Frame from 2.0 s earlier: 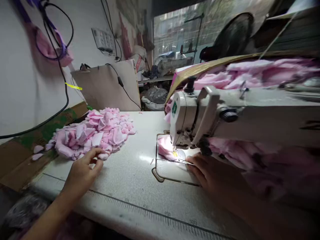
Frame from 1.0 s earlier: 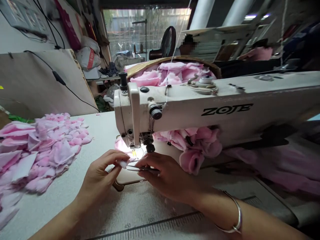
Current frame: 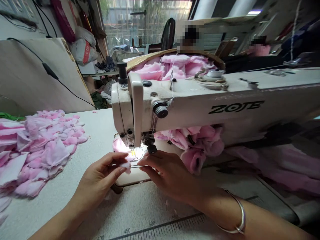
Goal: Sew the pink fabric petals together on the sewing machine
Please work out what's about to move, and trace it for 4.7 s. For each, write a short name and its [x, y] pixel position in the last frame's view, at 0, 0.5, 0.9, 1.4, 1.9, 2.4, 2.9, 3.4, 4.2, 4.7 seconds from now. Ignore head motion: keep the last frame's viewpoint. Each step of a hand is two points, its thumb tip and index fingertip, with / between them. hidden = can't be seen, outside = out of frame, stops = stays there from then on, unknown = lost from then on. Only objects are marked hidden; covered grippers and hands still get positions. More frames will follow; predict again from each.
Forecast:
small pink fabric petal: [126, 166] [126, 165] [125, 165] [127, 166] [129, 158] [132, 156] [136, 156] [133, 161] stops
pink fabric flower: [121, 145] [121, 145] [121, 145] [121, 145] [121, 145] [121, 150] [124, 154] [123, 154] [127, 155] [123, 153]
metal tweezers: [141, 166] [141, 166] [140, 165] [141, 167] [140, 161] [145, 159] [147, 155] [140, 162] [140, 159] [141, 159]
left hand: [126, 165]/[128, 155] [126, 164]/[126, 152] [124, 163]/[125, 152] [126, 165]/[126, 154] [122, 161]/[124, 155] [121, 158]/[127, 154] [132, 173]/[133, 169] [119, 161]/[127, 156] [132, 165]/[138, 160] [130, 163]/[131, 160]
right hand: [144, 167]/[140, 167] [141, 167]/[138, 165] [142, 166]/[139, 164] [141, 167]/[138, 167] [140, 163]/[143, 166] [146, 161]/[148, 164] [147, 162]/[149, 164] [144, 168]/[148, 170] [146, 163]/[148, 166] [150, 154]/[148, 157]

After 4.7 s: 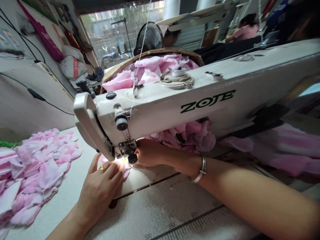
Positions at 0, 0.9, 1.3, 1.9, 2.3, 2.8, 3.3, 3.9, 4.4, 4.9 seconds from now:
pink fabric flower: [114, 164] [116, 163] [114, 162] [121, 163] [121, 165] [122, 164] [120, 162] [118, 160] [121, 164] [122, 167]
metal tweezers: [132, 167] [132, 166] [132, 166] [133, 165] [132, 167] [133, 166] [133, 166] [133, 162] [135, 164] [128, 173]
left hand: [122, 174]/[124, 170] [122, 173]/[130, 166] [121, 173]/[130, 165] [122, 170]/[126, 166] [123, 170]/[126, 167] [123, 169]/[124, 168] [123, 176]/[129, 168] [122, 175]/[130, 167] [119, 167]/[122, 167] [120, 169]/[122, 167]
right hand: [142, 160]/[140, 163] [139, 163]/[146, 169] [138, 163]/[144, 169] [141, 162]/[142, 162] [140, 166]/[145, 168] [138, 165]/[140, 166] [138, 165]/[145, 166] [137, 160]/[140, 161] [144, 162]/[141, 162] [136, 170]/[135, 172]

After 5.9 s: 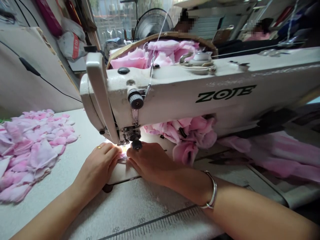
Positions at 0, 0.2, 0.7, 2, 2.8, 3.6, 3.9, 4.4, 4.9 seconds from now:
pink fabric flower: [121, 154] [115, 149] [120, 151] [120, 153] [118, 149] [118, 153] [119, 151] [118, 149] [117, 148]
left hand: [120, 156]/[120, 158] [119, 163]/[122, 163] [119, 153]/[118, 155] [117, 157]/[119, 155] [122, 158]/[126, 156] [118, 156]/[120, 152] [119, 154]/[122, 154] [122, 157]/[126, 155] [120, 163]/[127, 156]
right hand: [131, 158]/[132, 157] [131, 162]/[134, 162] [135, 155]/[135, 157] [135, 156]/[134, 155] [139, 153]/[137, 156] [136, 155]/[135, 156] [138, 155]/[136, 158] [138, 155]/[138, 157] [140, 152]/[137, 155]

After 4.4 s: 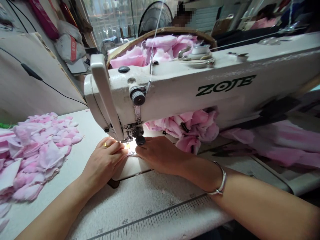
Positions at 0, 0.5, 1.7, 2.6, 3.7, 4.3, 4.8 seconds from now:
left hand: [127, 154]/[130, 152] [125, 160]/[131, 153] [113, 152]/[120, 148] [121, 162]/[126, 159] [120, 154]/[130, 152] [122, 157]/[134, 154] [124, 159]/[135, 154]

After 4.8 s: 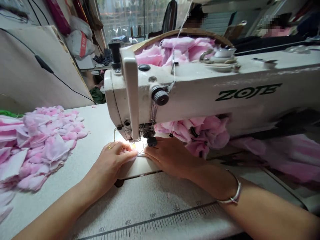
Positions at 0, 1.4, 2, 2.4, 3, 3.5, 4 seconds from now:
pink fabric flower: [129, 149] [128, 146] [128, 149] [129, 147] [126, 146] [125, 144] [123, 146]
left hand: [129, 159]/[141, 154] [132, 156]/[140, 153] [125, 150]/[127, 151] [129, 153]/[131, 154] [127, 163]/[135, 155] stops
right hand: [148, 153]/[151, 155] [150, 150]/[148, 154] [149, 151]/[147, 153] [150, 149]/[148, 150] stops

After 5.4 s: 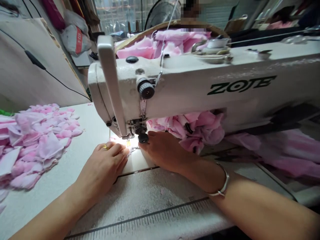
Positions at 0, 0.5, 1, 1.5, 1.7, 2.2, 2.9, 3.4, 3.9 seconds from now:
pink fabric flower: [121, 144] [117, 142] [116, 139] [114, 138] [114, 137] [115, 137] [93, 140] [94, 139] [94, 133]
left hand: [127, 156]/[130, 152] [125, 159]/[133, 149] [123, 156]/[130, 149] [122, 156]/[132, 148] [122, 156]/[132, 149] [123, 152]/[126, 146] [90, 132]/[93, 137] [92, 131]/[95, 136] [90, 123]/[92, 129]

